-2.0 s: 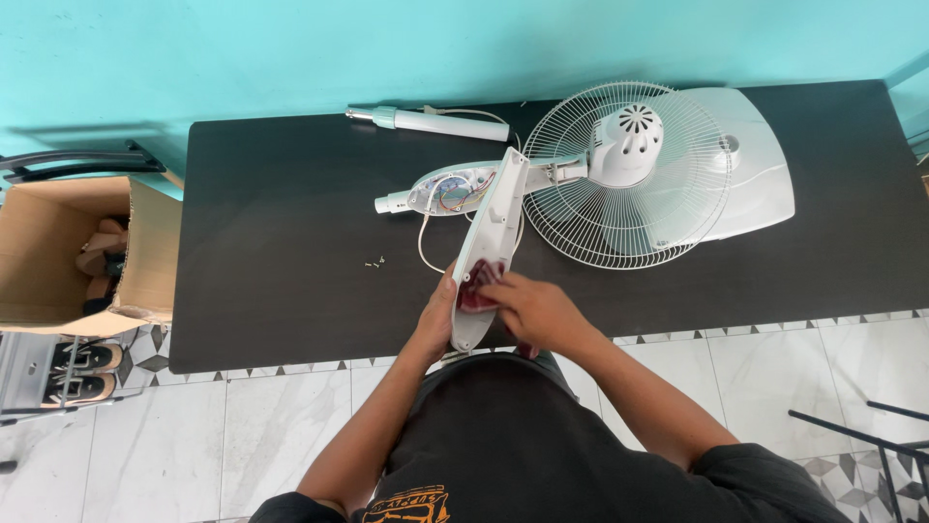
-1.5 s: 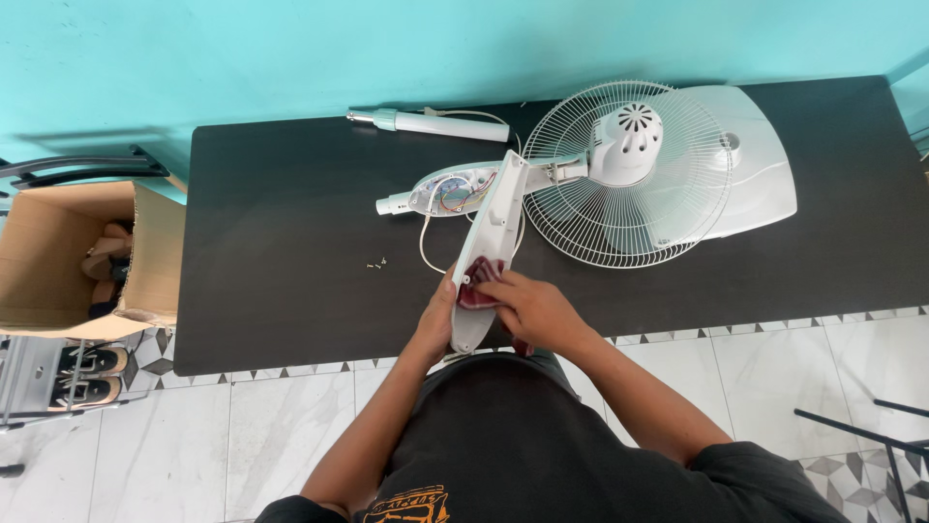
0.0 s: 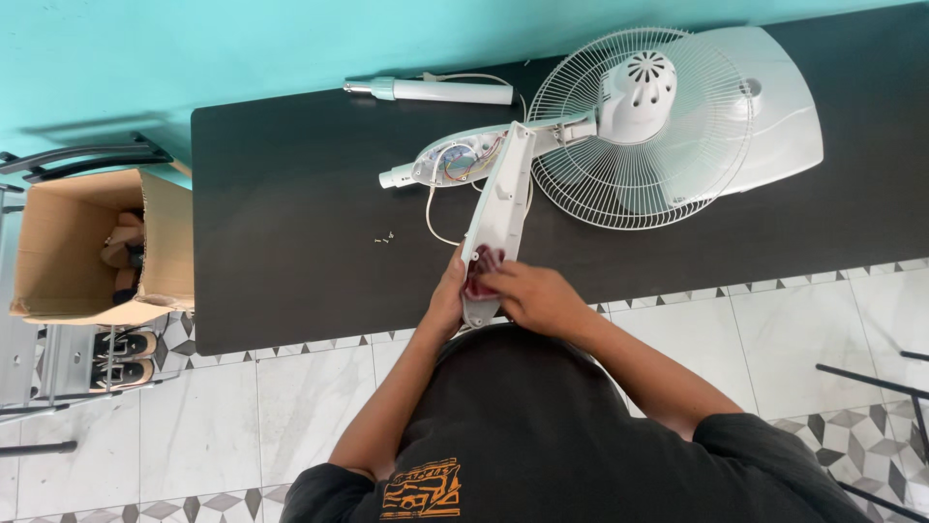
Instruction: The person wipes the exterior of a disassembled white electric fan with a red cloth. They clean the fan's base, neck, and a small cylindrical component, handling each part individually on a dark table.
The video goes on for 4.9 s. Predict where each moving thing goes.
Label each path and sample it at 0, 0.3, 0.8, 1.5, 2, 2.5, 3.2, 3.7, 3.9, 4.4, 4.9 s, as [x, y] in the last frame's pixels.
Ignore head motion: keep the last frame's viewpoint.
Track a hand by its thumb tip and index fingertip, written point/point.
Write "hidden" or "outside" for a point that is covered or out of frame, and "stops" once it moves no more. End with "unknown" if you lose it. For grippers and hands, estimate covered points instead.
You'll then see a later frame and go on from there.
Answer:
dark red striped cloth: [485, 272] [495, 257] [500, 255] [482, 291] [491, 250] [495, 248] [544, 172] [540, 171] [545, 169] [548, 157] [508, 222]
left hand: [456, 260]/[479, 237] [460, 261]/[482, 237] [456, 260]/[482, 235] [449, 258]/[471, 236] [448, 257]/[470, 233] [446, 259]/[474, 232] [459, 269]/[470, 243] [462, 271]/[469, 243] [462, 273]/[468, 243] [458, 272]/[465, 243] [452, 267]/[459, 236]
right hand: [503, 300]/[482, 280] [511, 285]/[493, 262] [517, 284]/[499, 261] [503, 315]/[484, 296] [512, 271]/[495, 250] [516, 269]/[498, 251] [561, 183]/[544, 170] [560, 184]/[545, 168] [562, 181]/[547, 164] [564, 173]/[552, 156] [526, 238]/[506, 226]

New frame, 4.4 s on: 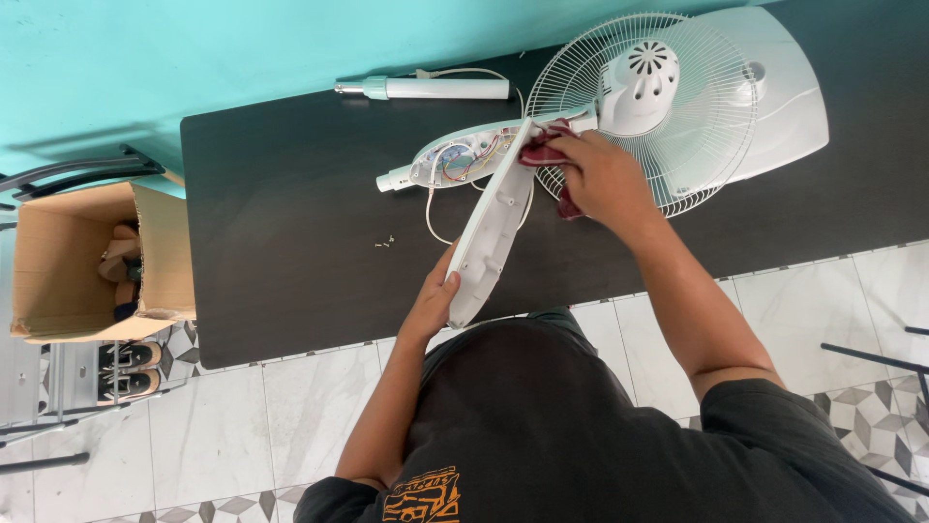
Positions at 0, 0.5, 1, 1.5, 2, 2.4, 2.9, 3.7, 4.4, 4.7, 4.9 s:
white plastic fan housing cover: [492, 227] [484, 220] [494, 224] [487, 224] [500, 237] [500, 243] [516, 234] [496, 206] [516, 208] stops
dark red striped cloth: [547, 148] [508, 218] [536, 212] [520, 201] [541, 185] [521, 272] [516, 249] [502, 273] [524, 244] [506, 271] [512, 262]
left hand: [459, 272]/[464, 239] [452, 268]/[457, 233] [465, 275]/[467, 239] [462, 274]/[463, 236] [466, 279]/[469, 248] [466, 273]/[477, 249] [489, 254]/[494, 229] [463, 236]/[481, 224] [478, 237]/[498, 218] stops
right hand: [565, 165]/[552, 147] [528, 235]/[506, 222] [542, 223]/[534, 215] [527, 219]/[511, 196] [545, 202]/[537, 177] [532, 280]/[515, 253] [518, 272]/[516, 260] [524, 298]/[502, 283] [551, 270]/[526, 249] [521, 295]/[501, 279] [534, 279]/[507, 256]

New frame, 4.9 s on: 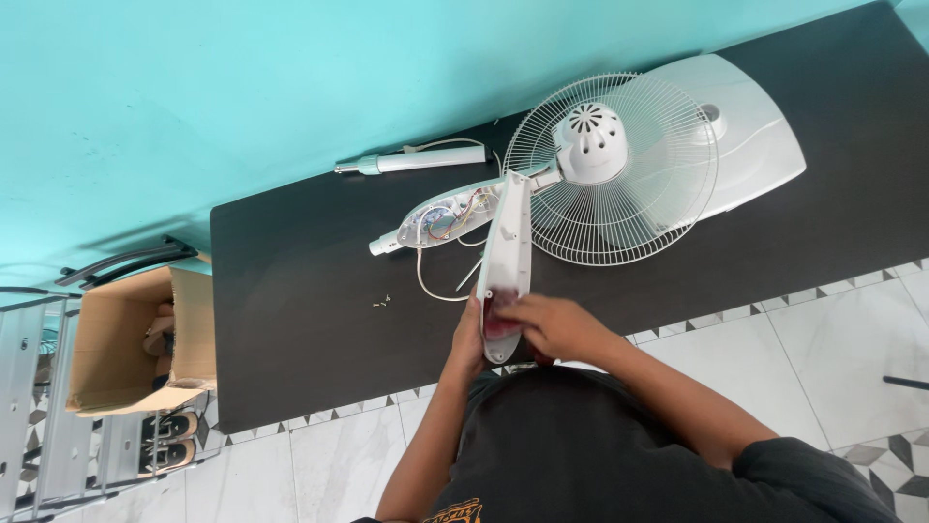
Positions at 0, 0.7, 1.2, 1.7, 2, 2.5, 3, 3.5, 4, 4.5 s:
white plastic fan housing cover: [505, 267] [512, 265] [488, 259] [511, 268] [497, 260] [500, 264] [508, 269] [503, 265] [507, 267] [510, 272]
dark red striped cloth: [501, 315] [504, 317] [501, 323] [512, 286] [503, 322] [507, 303] [499, 318] [503, 295] [526, 259] [581, 189]
left hand: [470, 296]/[489, 277] [474, 293]/[495, 276] [456, 291]/[476, 269] [474, 298]/[493, 279] [464, 290]/[488, 272] [464, 293]/[483, 273] [471, 296]/[487, 275] [464, 297]/[485, 273] [471, 307]/[488, 277] [483, 313]/[487, 284]
right hand: [524, 330]/[495, 310] [520, 333]/[496, 314] [522, 341]/[499, 329] [530, 309]/[507, 286] [521, 341]/[501, 323] [525, 322]/[508, 307] [514, 329]/[493, 313] [521, 309]/[500, 288] [546, 272]/[524, 255] [595, 206]/[576, 187]

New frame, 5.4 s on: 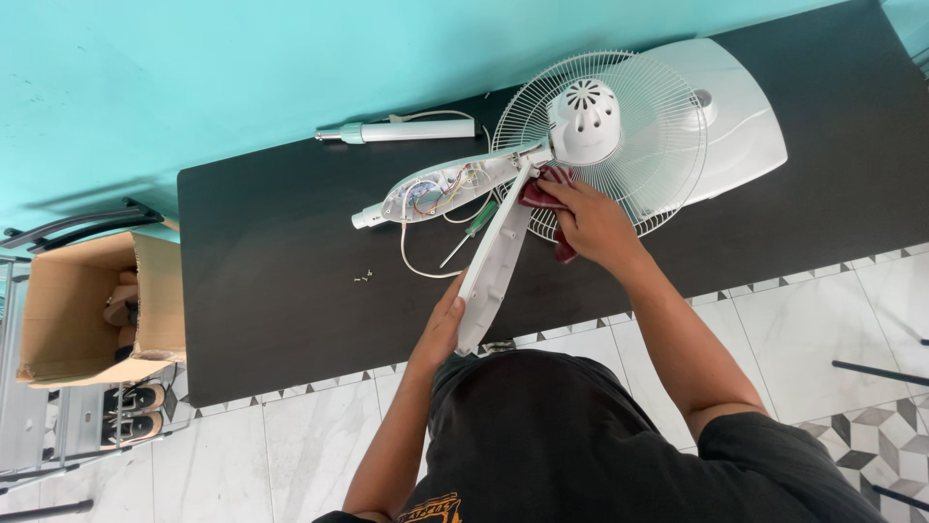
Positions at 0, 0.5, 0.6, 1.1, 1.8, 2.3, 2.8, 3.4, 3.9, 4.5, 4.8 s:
white plastic fan housing cover: [495, 261] [503, 259] [502, 250] [497, 234] [512, 237] [494, 229] [494, 235] [491, 238] [504, 248] [493, 242] [489, 229]
dark red striped cloth: [547, 190] [566, 204] [558, 198] [528, 198] [544, 272] [587, 216] [495, 206] [496, 216] [562, 162] [490, 224] [453, 281]
left hand: [461, 296]/[471, 268] [472, 296]/[478, 264] [475, 294]/[478, 261] [486, 301]/[463, 256] [437, 282]/[432, 246] [445, 297]/[457, 268] [462, 295]/[462, 275] [472, 302]/[476, 279] [478, 318]/[482, 294] [440, 308]/[475, 273] [432, 299]/[467, 260]
right hand: [561, 211]/[542, 184] [569, 175]/[559, 146] [561, 186]/[553, 152] [546, 228]/[526, 200] [552, 218]/[542, 206] [587, 209]/[590, 173] [503, 241]/[483, 212] [508, 250]/[487, 220] [567, 168]/[560, 147] [501, 252]/[486, 224] [471, 313]/[452, 291]

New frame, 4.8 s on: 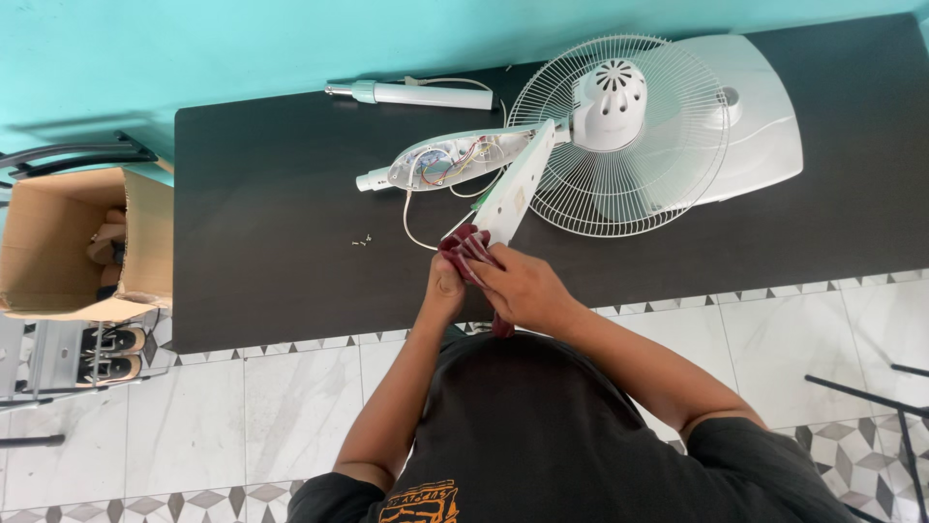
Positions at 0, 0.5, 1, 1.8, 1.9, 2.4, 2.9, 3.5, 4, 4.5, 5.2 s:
white plastic fan housing cover: [508, 200] [502, 203] [475, 192] [484, 184] [489, 183] [500, 195] [469, 179] [491, 178] [490, 183] [498, 197] [507, 217]
dark red striped cloth: [467, 250] [466, 262] [469, 264] [523, 200] [507, 213] [538, 173] [472, 269] [476, 248] [474, 265] [542, 180] [511, 221]
left hand: [442, 266]/[478, 230] [418, 255]/[467, 235] [412, 242]/[454, 218] [421, 240]/[450, 220] [424, 239]/[453, 219] [422, 238]/[462, 223] [422, 228]/[459, 217] [435, 234]/[468, 217] [427, 233]/[466, 219] [440, 252]/[454, 233] [454, 262]/[467, 244]
right hand: [482, 284]/[466, 260] [480, 294]/[456, 271] [489, 288]/[462, 261] [526, 235]/[511, 201] [517, 250]/[497, 216] [541, 206]/[527, 168] [490, 291]/[462, 271] [490, 277]/[467, 250] [494, 289]/[467, 263] [548, 217]/[533, 180] [522, 258]/[507, 218]

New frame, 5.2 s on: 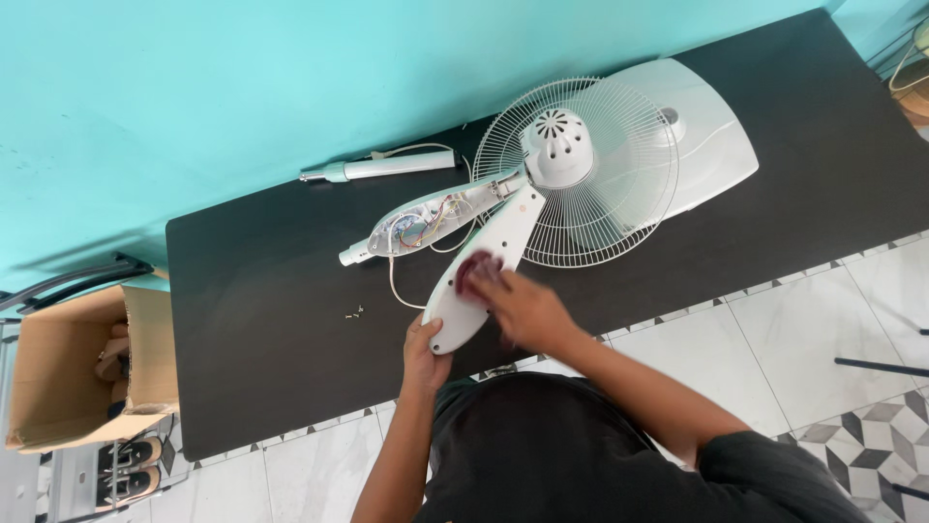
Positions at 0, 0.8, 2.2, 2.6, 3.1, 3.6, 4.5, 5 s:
white plastic fan housing cover: [479, 272] [484, 292] [485, 292] [461, 304] [467, 307] [470, 285] stops
dark red striped cloth: [478, 276] [536, 227] [521, 277] [498, 283] [505, 266] [469, 349] [475, 297] [467, 324]
left hand: [437, 323]/[448, 303] [428, 333]/[443, 313] [458, 342]/[468, 313] [391, 305]/[468, 294] [449, 333]/[462, 293] [449, 305]/[459, 271] [446, 304]/[463, 282] [441, 296]/[473, 284]
right hand: [495, 308]/[472, 274] [541, 255]/[531, 223] [522, 296]/[511, 276] [516, 306]/[496, 289] [521, 294]/[501, 265] [479, 372]/[465, 358] [487, 323]/[467, 295] [483, 347]/[457, 323]

